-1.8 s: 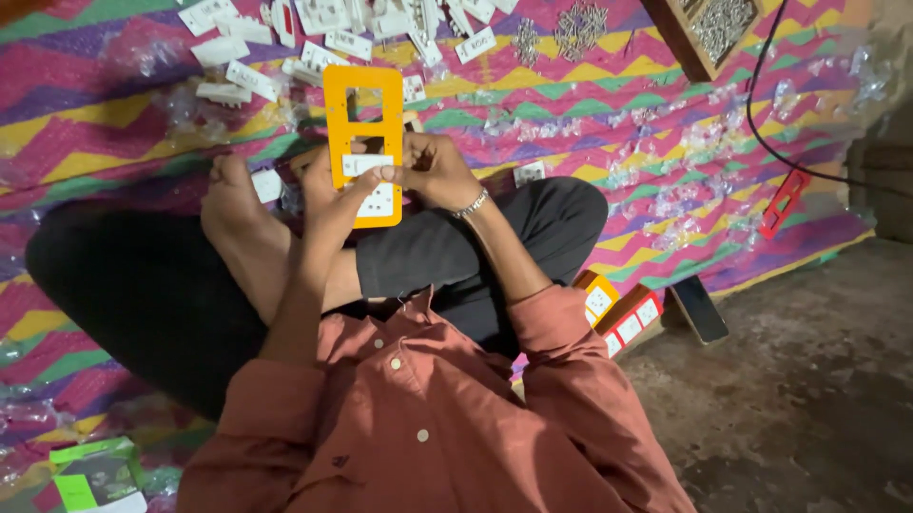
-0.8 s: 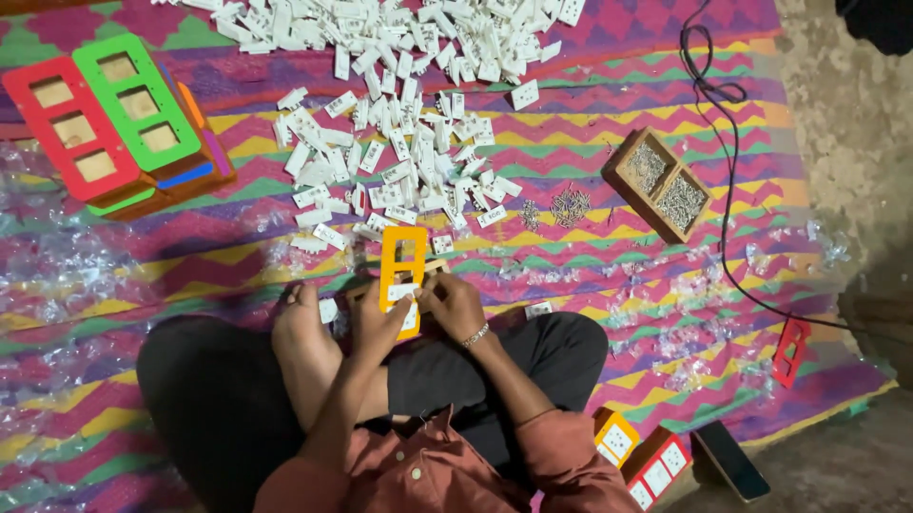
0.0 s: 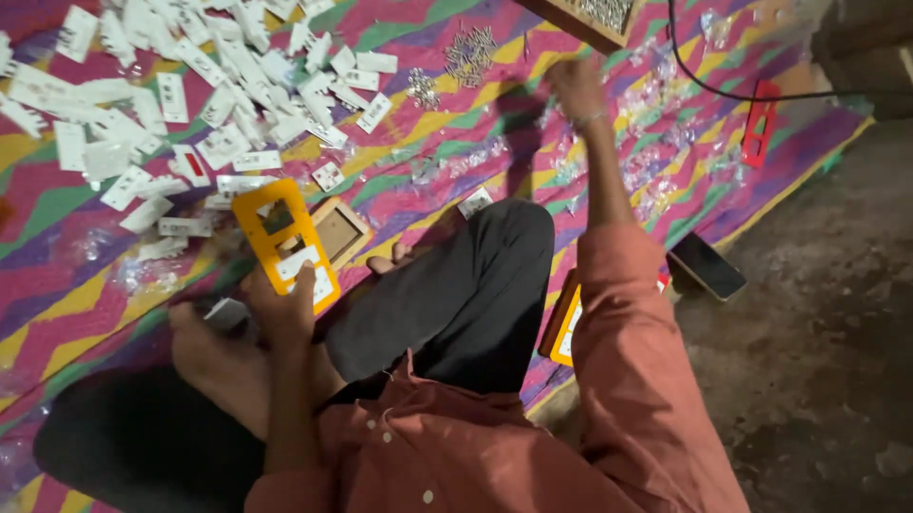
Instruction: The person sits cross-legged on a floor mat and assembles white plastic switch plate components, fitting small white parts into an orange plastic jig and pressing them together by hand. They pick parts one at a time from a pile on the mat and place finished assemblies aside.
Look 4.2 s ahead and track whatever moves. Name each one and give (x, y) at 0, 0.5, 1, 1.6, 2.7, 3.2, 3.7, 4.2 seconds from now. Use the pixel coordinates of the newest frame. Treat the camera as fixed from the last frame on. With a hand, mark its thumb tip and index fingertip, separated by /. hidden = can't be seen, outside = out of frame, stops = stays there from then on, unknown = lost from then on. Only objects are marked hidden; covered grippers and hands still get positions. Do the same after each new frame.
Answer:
orange switch plate with socket: (285, 247) (283, 255) (290, 249) (303, 238) (311, 237) (312, 240) (310, 234) (281, 219)
left hand: (309, 267)/(289, 258) (306, 277)/(283, 265) (313, 271)/(292, 262) (319, 254)/(307, 243) (324, 255)/(312, 246) (324, 255)/(311, 242) (322, 249)/(292, 228) (308, 264)/(281, 235)
right hand: (550, 60)/(546, 74) (487, 70)/(495, 61) (458, 59)/(461, 54) (360, 208)/(359, 203) (336, 251)/(332, 227) (335, 246)/(339, 238) (337, 238)/(336, 228) (368, 195)/(359, 186)

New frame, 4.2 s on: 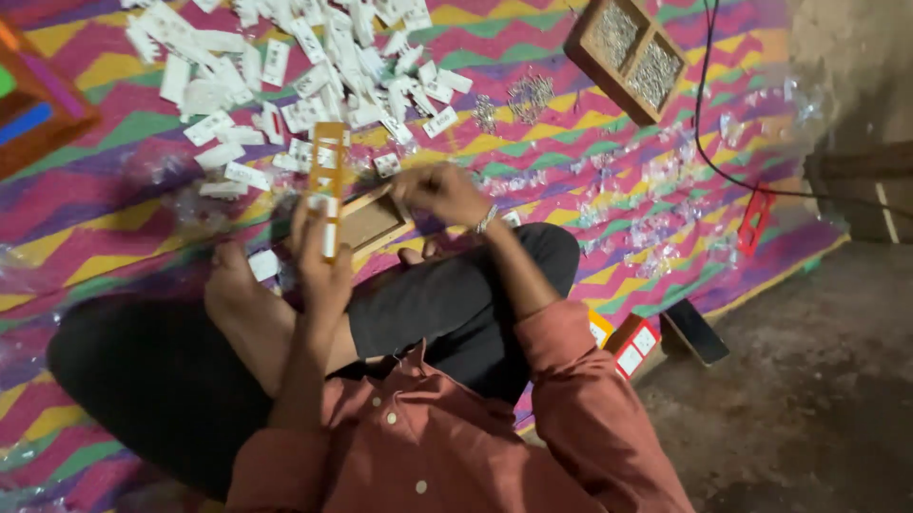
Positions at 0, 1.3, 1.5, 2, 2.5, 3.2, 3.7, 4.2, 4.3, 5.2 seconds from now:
orange switch plate with socket: (327, 192) (359, 189) (364, 194) (367, 191) (364, 189) stops
left hand: (339, 241)/(324, 206) (349, 236)/(344, 202) stops
right hand: (409, 190)/(401, 181) (374, 207)/(379, 199) (356, 209)/(365, 201) (358, 209)/(361, 199) (366, 210)/(363, 196) (362, 212)/(362, 199) (364, 210)/(360, 198) (356, 202)/(362, 197) stops

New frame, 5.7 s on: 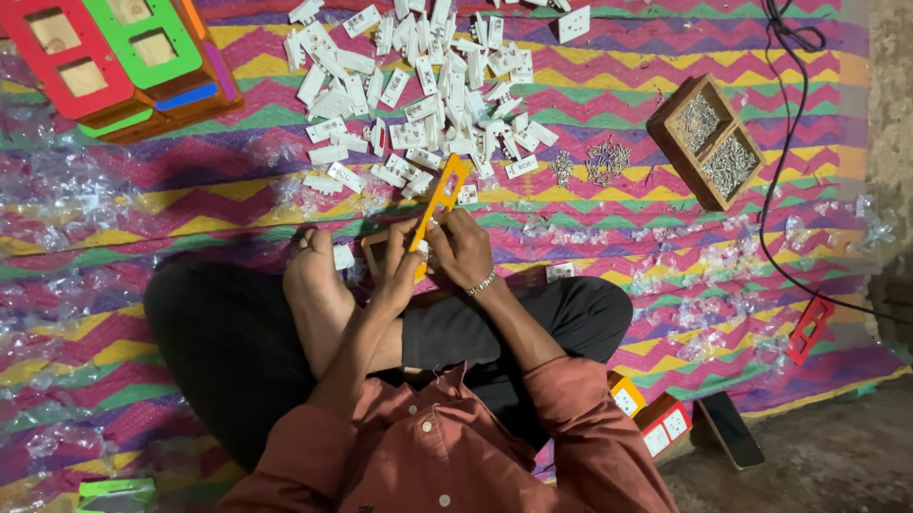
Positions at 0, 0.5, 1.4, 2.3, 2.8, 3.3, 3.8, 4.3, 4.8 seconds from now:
orange switch plate with socket: (438, 214) (440, 214) (434, 215) (433, 216) (434, 215) (431, 214) (439, 218) (421, 210) (379, 210)
left hand: (420, 255)/(422, 224) (422, 256)/(422, 223) (422, 256)/(422, 225) (419, 258)/(419, 228) (416, 258)/(418, 224) (416, 260)/(418, 226) (428, 264)/(426, 229) (422, 253)/(396, 221) (417, 248)/(354, 211)
right hand: (434, 225)/(438, 219) (438, 219)/(443, 222) (436, 222)/(440, 221) (428, 228)/(436, 223) (428, 228)/(436, 221) (426, 232)/(435, 223) (438, 220)/(445, 225) (487, 199)/(491, 209) (485, 178)/(497, 165)

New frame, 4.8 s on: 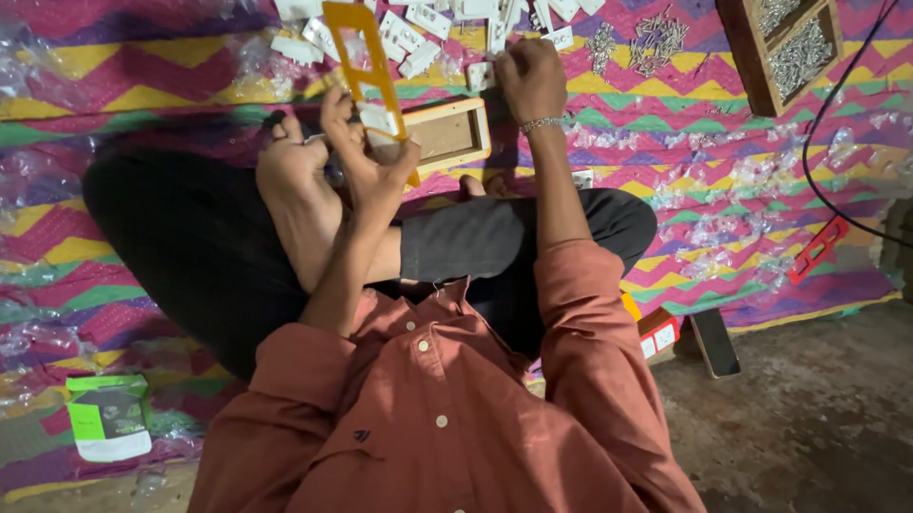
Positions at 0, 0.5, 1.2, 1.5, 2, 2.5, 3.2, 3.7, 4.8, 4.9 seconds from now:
orange switch plate with socket: (369, 88) (426, 89) (450, 105) (463, 113) (452, 126) (453, 138) (455, 144) (457, 145) (442, 113) (442, 115)
white plastic switch: (509, 47) (511, 36) (445, 116) (455, 122) (454, 120) (456, 131) (457, 139) (461, 142) (453, 115) (442, 121)
left hand: (416, 140)/(338, 87) (430, 148)/(381, 86) (445, 163)/(416, 98) (460, 179)/(431, 100) (446, 149)/(435, 119) (449, 160)/(439, 137) (445, 158)/(442, 133) (442, 150)/(438, 132) (422, 132)/(424, 111) (422, 134)/(423, 111)
right hand: (500, 53)/(516, 37) (506, 47)/(522, 39) (492, 133)/(497, 107) (476, 124)/(482, 103) (465, 127)/(506, 79) (449, 143)/(465, 125) (455, 140)/(463, 122) (463, 150)/(466, 137) (474, 117)/(467, 128) (466, 122)/(464, 132)

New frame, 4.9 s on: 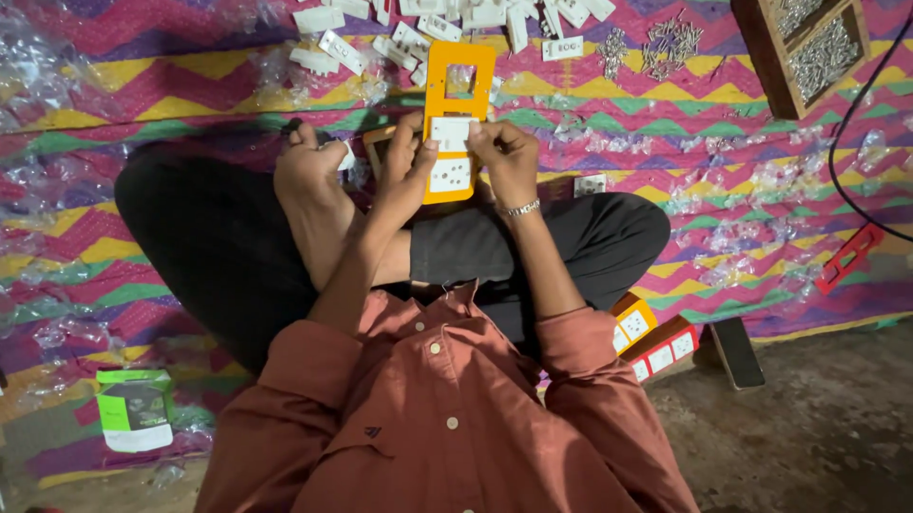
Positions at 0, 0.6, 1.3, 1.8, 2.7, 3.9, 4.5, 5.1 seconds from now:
orange switch plate with socket: (455, 123) (454, 130) (452, 126) (446, 135) (453, 128) (443, 127) (438, 149) (462, 169)
white plastic switch: (455, 128) (450, 128) (451, 126) (443, 139) (449, 137) (441, 126) (439, 143) (461, 171)
left hand: (435, 140)/(437, 118) (436, 134)/(439, 131) (433, 135)/(433, 120) (428, 131)/(426, 141) (418, 138)/(422, 132) (452, 151)/(418, 114) (430, 145)/(432, 130) (465, 189)/(449, 141)
right hand: (478, 129)/(477, 138) (466, 127)/(487, 100) (469, 131)/(468, 126) (459, 134)/(457, 133) (473, 134)/(480, 131) (497, 119)/(495, 106) (651, 48)/(670, 32) (660, 43)/(667, 37)

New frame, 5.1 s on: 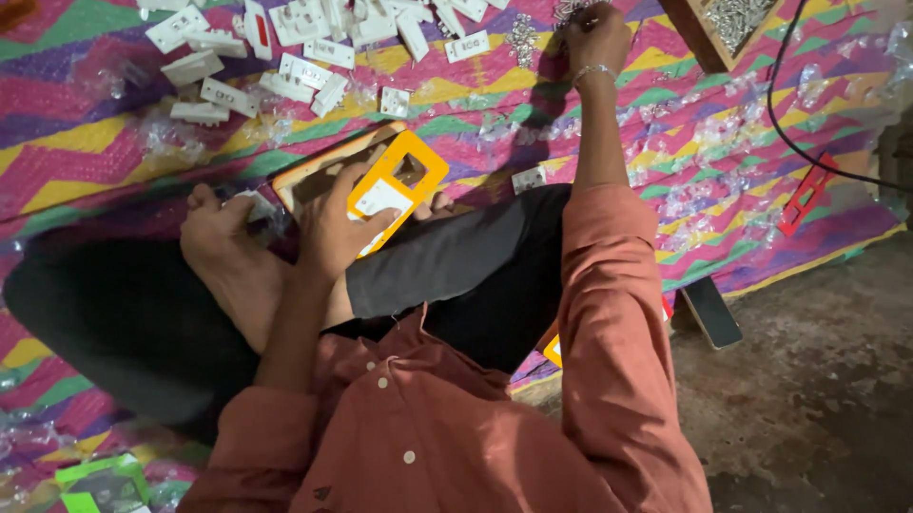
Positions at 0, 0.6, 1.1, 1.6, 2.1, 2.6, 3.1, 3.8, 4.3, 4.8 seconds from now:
orange switch plate with socket: (388, 192) (388, 182) (388, 179) (389, 182) (388, 181) (378, 182) (340, 172) (300, 168) (306, 159) (340, 162)
white plastic switch: (388, 195) (385, 182) (387, 179) (386, 182) (381, 188) (379, 183) (337, 164) (300, 159) (306, 152) (341, 160)
left hand: (396, 213)/(368, 166) (390, 197)/(360, 148) (371, 177)/(362, 155) (371, 179)/(365, 161) (370, 182)/(363, 159) (360, 178)/(357, 165) (313, 166)/(336, 162) (278, 165)/(320, 156) (258, 153)/(327, 126) (298, 155)/(349, 139)
right hand: (574, 18)/(579, 10) outside/(596, 4) (415, 171)/(413, 155) (403, 174)/(399, 166) (388, 191)/(373, 178) (385, 215)/(367, 181) (513, 23)/(522, 18) (531, 21)/(535, 17) (482, 68)/(476, 66) (361, 152)/(359, 149)

